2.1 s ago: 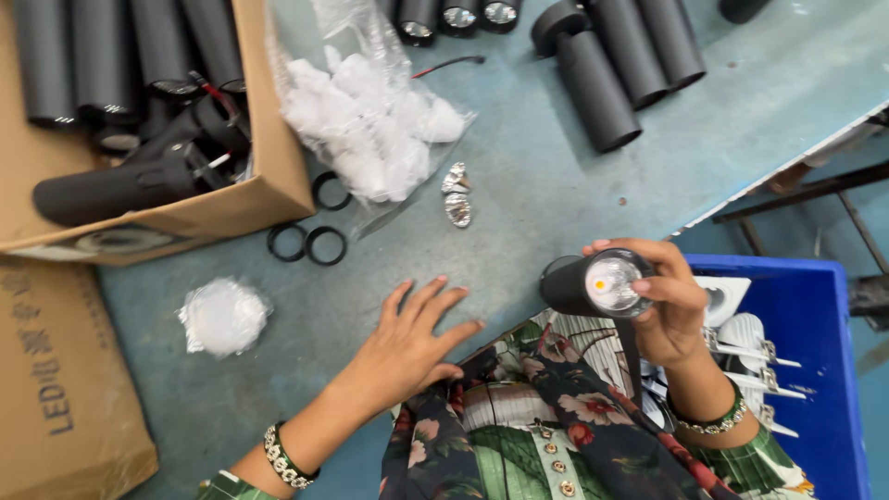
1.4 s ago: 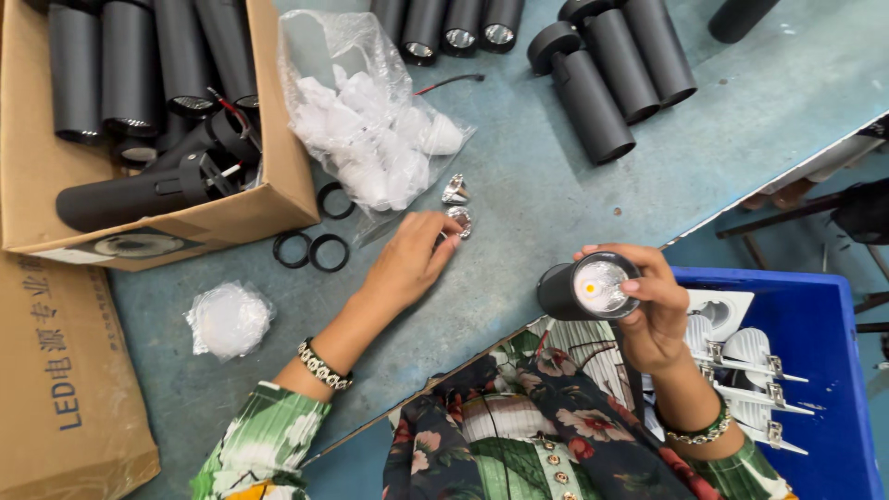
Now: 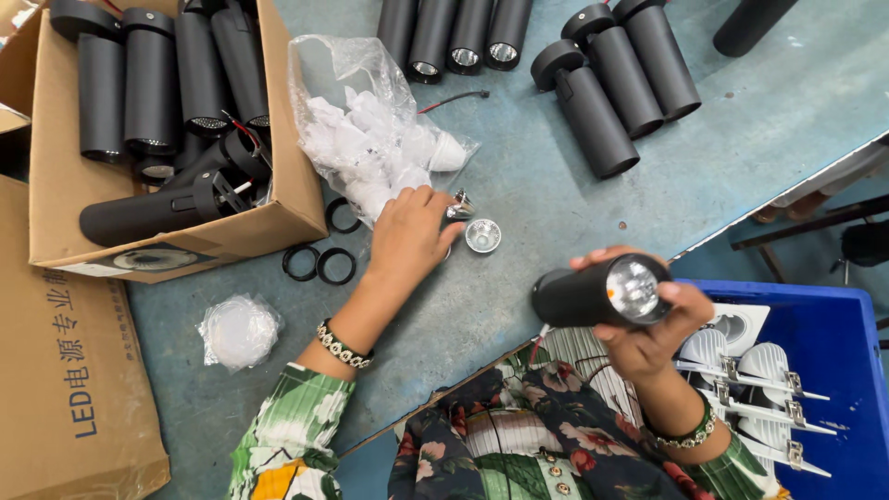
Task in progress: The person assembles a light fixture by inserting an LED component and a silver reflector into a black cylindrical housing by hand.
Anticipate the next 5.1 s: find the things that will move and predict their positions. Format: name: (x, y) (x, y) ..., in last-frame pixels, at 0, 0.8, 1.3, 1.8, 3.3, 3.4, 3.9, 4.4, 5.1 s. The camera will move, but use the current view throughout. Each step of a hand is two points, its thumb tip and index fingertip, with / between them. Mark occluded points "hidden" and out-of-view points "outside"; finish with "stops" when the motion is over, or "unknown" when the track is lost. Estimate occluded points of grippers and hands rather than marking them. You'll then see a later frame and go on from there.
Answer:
black cylindrical light housing with reflector: (604, 293) (586, 271) (576, 271) (575, 281) (563, 283) (564, 282) (557, 281) (559, 282) (606, 261)
left hand: (459, 226)/(452, 205) (467, 212)/(465, 191) (567, 252)/(559, 239) (561, 259)/(552, 255) (569, 293)/(576, 265) (570, 289)/(575, 263) (574, 288)/(582, 263) (570, 285)/(584, 267) (600, 258)/(592, 233)
right hand: (596, 332)/(658, 286) (572, 312)/(625, 263) (560, 314)/(613, 273) (556, 327)/(602, 291) (537, 324)/(569, 317) (541, 316)/(572, 315) (529, 314)/(560, 313) (531, 314)/(559, 319) (624, 290)/(653, 240)

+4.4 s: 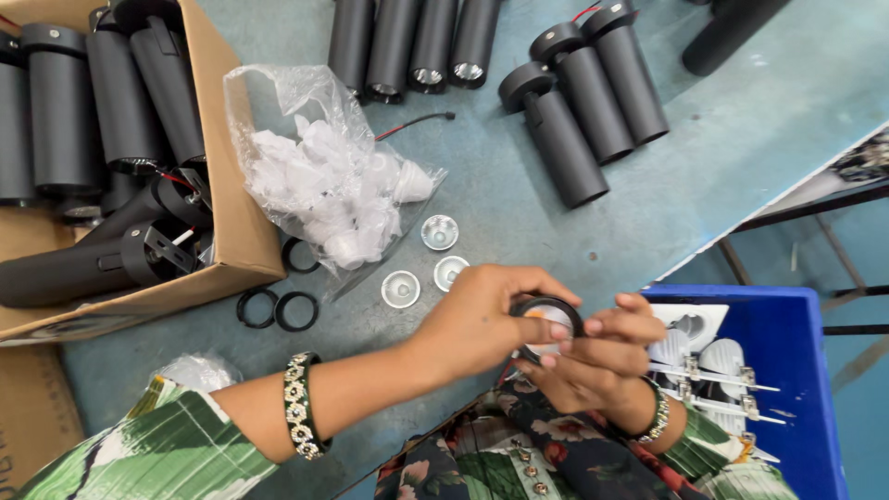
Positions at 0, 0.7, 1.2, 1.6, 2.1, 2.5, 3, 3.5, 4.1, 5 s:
black cylindrical light housing with reflector: (546, 328) (594, 308) (602, 302) (601, 308) (607, 305) (610, 301) (583, 299) (587, 292) (592, 274) (601, 302)
left hand: (558, 335)/(571, 312) (590, 310)/(578, 277) (605, 283)/(613, 270) (600, 289)/(608, 277) (599, 289)/(614, 275) (601, 286)/(616, 273) (606, 264)/(610, 277) (609, 254)/(620, 278) (588, 290)/(602, 245) (599, 250)/(620, 278)
right hand: (517, 358)/(548, 367) (613, 336)/(641, 287) (594, 337)/(633, 318) (579, 344)/(607, 320) (573, 318)/(599, 308) (581, 313)/(604, 301) (577, 332)/(580, 306) (580, 328)/(588, 291) (569, 302)/(591, 283) (582, 337)/(609, 300)

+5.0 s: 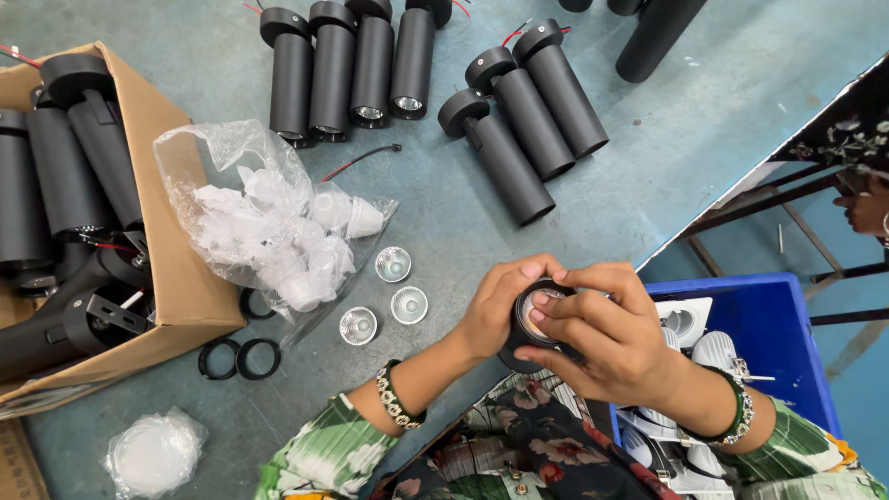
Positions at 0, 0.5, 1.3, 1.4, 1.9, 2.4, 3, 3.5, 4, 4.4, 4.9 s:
black cylindrical light housing with reflector: (538, 319) (537, 331) (544, 324) (539, 326) (539, 340) (546, 342) (550, 344) (594, 330) outside (460, 11) (463, 63)
left hand: (531, 267)/(559, 292) (541, 295)/(561, 305) (535, 305)/(545, 284) (529, 296)/(537, 282) (537, 303)/(531, 294) (547, 306)/(535, 298) (541, 309)/(527, 307) (460, 330)/(478, 316) (439, 376)/(434, 362) (466, 382)/(460, 369) (428, 377)/(425, 364)
right hand: (521, 356)/(538, 318) (520, 368)/(540, 334) (546, 363)/(583, 312) (536, 363)/(570, 322) (538, 365)/(572, 326) (545, 363)/(577, 324) (550, 364)/(581, 341) (556, 365)/(565, 286) outside (468, 30)/(437, 37) (471, 43)/(460, 43)

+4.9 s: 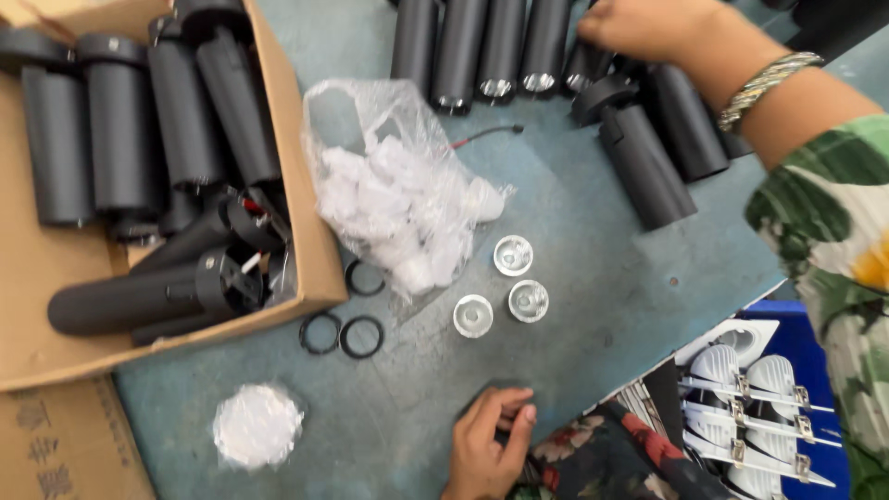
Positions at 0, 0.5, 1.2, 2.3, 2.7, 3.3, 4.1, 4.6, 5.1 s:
black cylindrical light housing with reflector: (589, 58) (624, 55) stops
black cylindrical light housing: (640, 158) (640, 158) (640, 158) (682, 253) (727, 353) (750, 381) (768, 435) (708, 443) (733, 436)
silver reflector cup: (472, 315) (472, 315) (488, 319) (525, 403) hidden hidden outside hidden hidden
silver reflector cup: (528, 300) (528, 300) (543, 309) (542, 323) stops
left hand: (530, 409)/(525, 393) (538, 416)/(522, 396) (506, 364)/(481, 315) (545, 417)/(553, 361) (618, 433)/(717, 395) (637, 455)/(674, 382) outside/(727, 473) outside/(711, 468) outside/(725, 458)
right hand: (605, 38)/(589, 34) (556, 335)/(564, 296) (535, 310)/(553, 255) (675, 296)/(663, 243) (696, 381)/(700, 333) (699, 404)/(696, 367) (710, 445)/(752, 392) (665, 461)/(686, 402) (677, 440)/(701, 405)

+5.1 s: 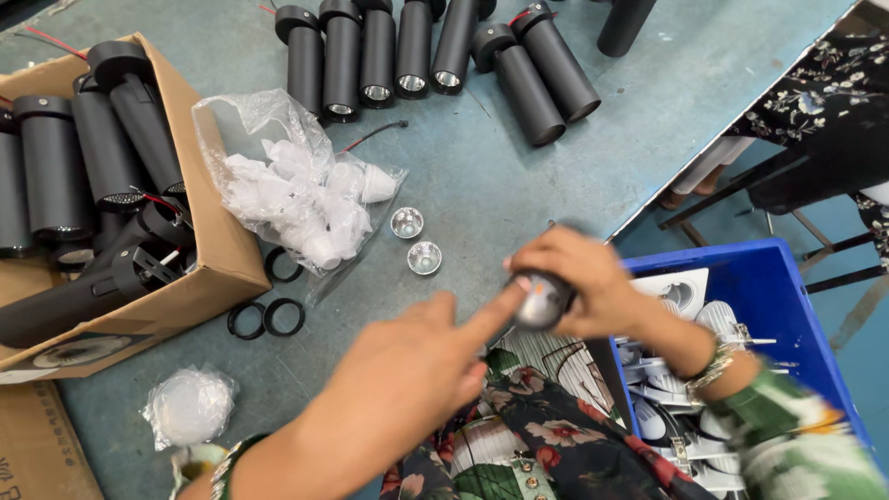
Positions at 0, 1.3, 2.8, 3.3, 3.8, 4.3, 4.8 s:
black cylindrical light housing: (545, 287) (542, 283) (506, 303) (493, 289) (480, 282) (472, 289) (478, 296)
silver reflector cup: hidden hidden (503, 316) (504, 303) (493, 306) (484, 308) (486, 313)
left hand: (476, 378)/(515, 291) (461, 358)/(527, 297) (512, 365)/(498, 314) (478, 345)/(483, 320) (465, 343)/(471, 329) (463, 365)/(457, 351) (472, 346)/(483, 318)
right hand: (519, 312)/(511, 265) (516, 312)/(505, 270) (495, 345)/(481, 275) (492, 332)/(520, 297) (492, 337)/(524, 299) (485, 338)/(517, 298) (488, 340)/(517, 300)

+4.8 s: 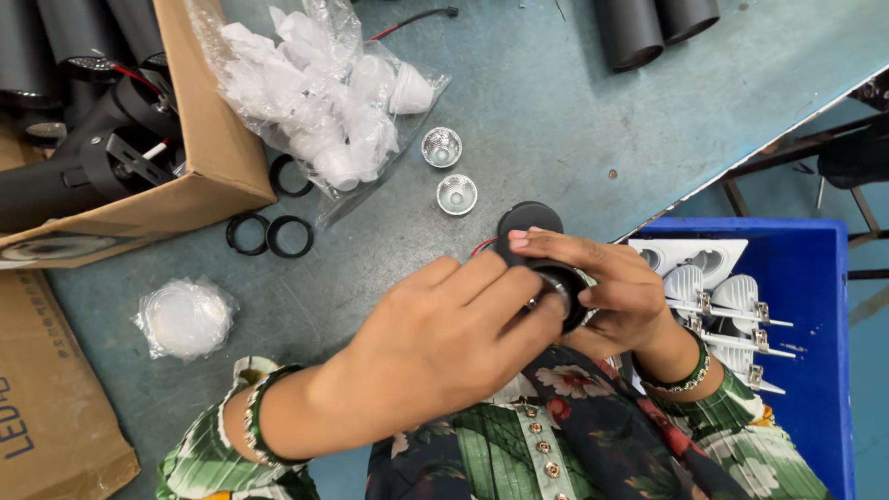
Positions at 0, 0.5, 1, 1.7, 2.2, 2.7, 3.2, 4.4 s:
black cylindrical light housing: (545, 275) (548, 266) (563, 285) (562, 272) (556, 268) (543, 269) stops
silver reflector cup: (550, 297) (559, 296) (567, 294) (574, 276) (560, 276) (557, 284) (548, 282) (541, 282)
left hand: (525, 333)/(547, 304) (559, 321)/(566, 289) (567, 284)/(580, 255) (551, 265)/(566, 235) (542, 313)/(538, 284) (530, 336)/(520, 327) (505, 332)/(521, 309) (523, 304)/(521, 277)
right hand: (536, 318)/(585, 283) (562, 320)/(584, 275) (547, 322)/(599, 266) (554, 303)/(592, 260) (542, 311)/(582, 270) (541, 310)/(575, 270) (542, 317)/(574, 268) (525, 324)/(561, 274)

